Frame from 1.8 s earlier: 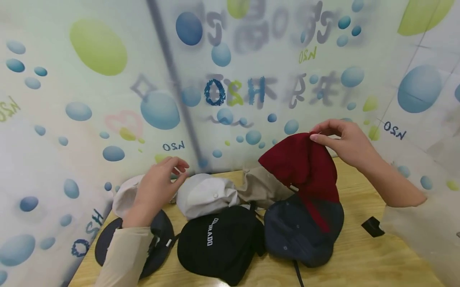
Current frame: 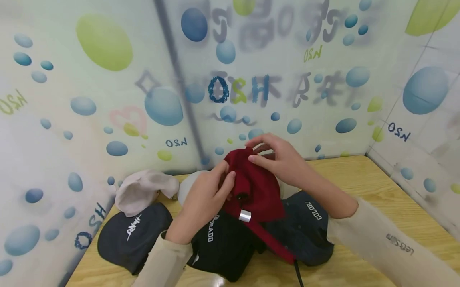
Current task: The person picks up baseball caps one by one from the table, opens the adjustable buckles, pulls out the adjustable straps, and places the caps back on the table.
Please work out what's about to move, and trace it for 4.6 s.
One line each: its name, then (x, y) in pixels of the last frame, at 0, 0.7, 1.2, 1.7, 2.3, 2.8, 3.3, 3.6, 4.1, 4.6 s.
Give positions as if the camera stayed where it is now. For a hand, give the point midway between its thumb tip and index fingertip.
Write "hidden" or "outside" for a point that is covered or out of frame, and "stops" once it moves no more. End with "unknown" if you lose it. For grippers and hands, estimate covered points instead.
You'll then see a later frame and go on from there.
dark red baseball cap: (252, 187) (245, 179) (246, 180) (235, 178) stops
left hand: (228, 179) (228, 178) (230, 177) (243, 203) (239, 191) (238, 190) (237, 190) (232, 190) (232, 192) (232, 187)
right hand: (244, 154) (249, 206) (253, 204) (250, 196) (248, 189) (242, 189) (244, 193) (245, 191) (241, 190) (239, 188)

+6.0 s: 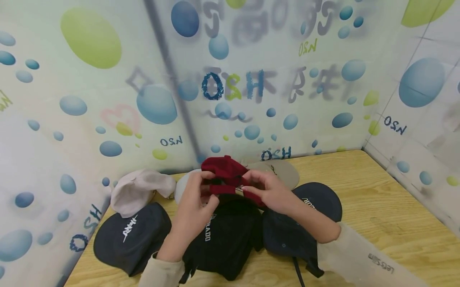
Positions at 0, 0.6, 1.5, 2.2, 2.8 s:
dark red baseball cap: (228, 176) (228, 177) (235, 189) (236, 186) (279, 154)
left hand: (212, 186) (217, 187) (203, 194) (197, 190) (223, 207)
right hand: (237, 188) (234, 191) (228, 161) (228, 154) (285, 121)

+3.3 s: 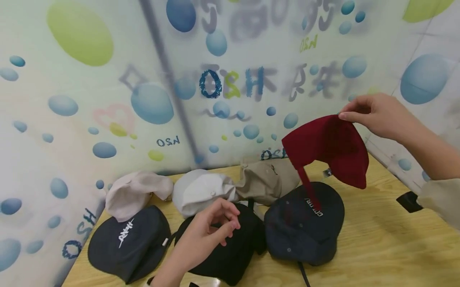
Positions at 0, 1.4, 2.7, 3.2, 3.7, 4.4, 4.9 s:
dark red baseball cap: (329, 147) (341, 173) (341, 172) (352, 169) stops
left hand: (235, 218) (229, 217) stops
right hand: (337, 116) (341, 157) (335, 155) (313, 161) (289, 182) (278, 227) (285, 218)

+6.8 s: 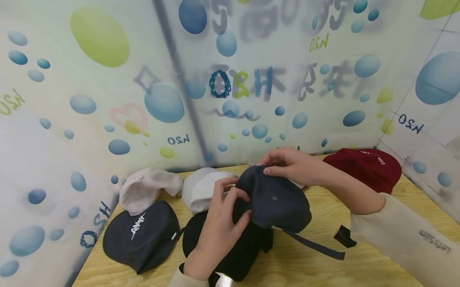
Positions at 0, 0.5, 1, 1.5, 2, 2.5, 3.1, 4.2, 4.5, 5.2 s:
navy cap with COLOR lettering: (273, 199) (269, 182) (262, 170) (257, 170) (256, 172) (253, 172) (250, 173) (251, 176) stops
left hand: (246, 206) (239, 179) (237, 171) (237, 173) (247, 181) (251, 185) (251, 185) (249, 190) stops
right hand: (258, 171) (266, 164) (267, 172) (257, 168) (253, 172) (256, 178) (257, 178) (257, 186) stops

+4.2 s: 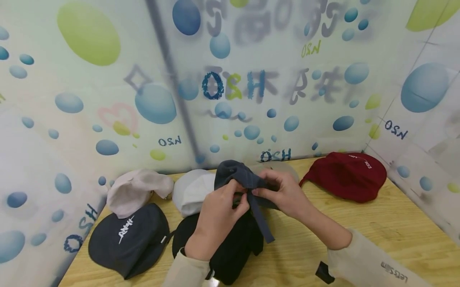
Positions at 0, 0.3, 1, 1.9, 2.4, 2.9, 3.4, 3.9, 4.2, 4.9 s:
navy cap with COLOR lettering: (243, 180) (243, 181) (244, 180) (244, 181) (244, 181) (245, 186) (244, 186) (246, 186) (246, 186) (249, 192)
left hand: (241, 193) (241, 194) (242, 194) (240, 191) (240, 194) (225, 190) (235, 194) (223, 189) (233, 190) (213, 193)
right hand: (249, 190) (249, 190) (250, 188) (248, 188) (249, 188) (252, 192) (250, 191) (252, 191) (250, 190) (258, 195)

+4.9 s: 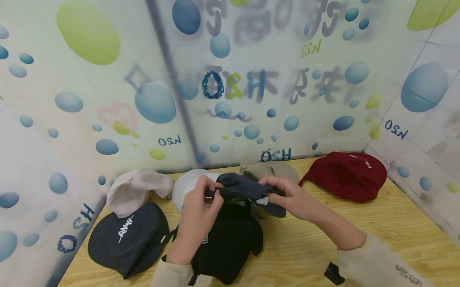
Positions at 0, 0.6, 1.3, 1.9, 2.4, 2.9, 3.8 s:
navy cap with COLOR lettering: (249, 191) (258, 212) (264, 217) (318, 209) (359, 215) (350, 218) (331, 207)
left hand: (212, 193) (218, 193) (228, 208) (234, 241) (220, 233) (219, 233) (237, 227)
right hand: (257, 195) (246, 181) (256, 184) (321, 175) (358, 191) (346, 199) (313, 184)

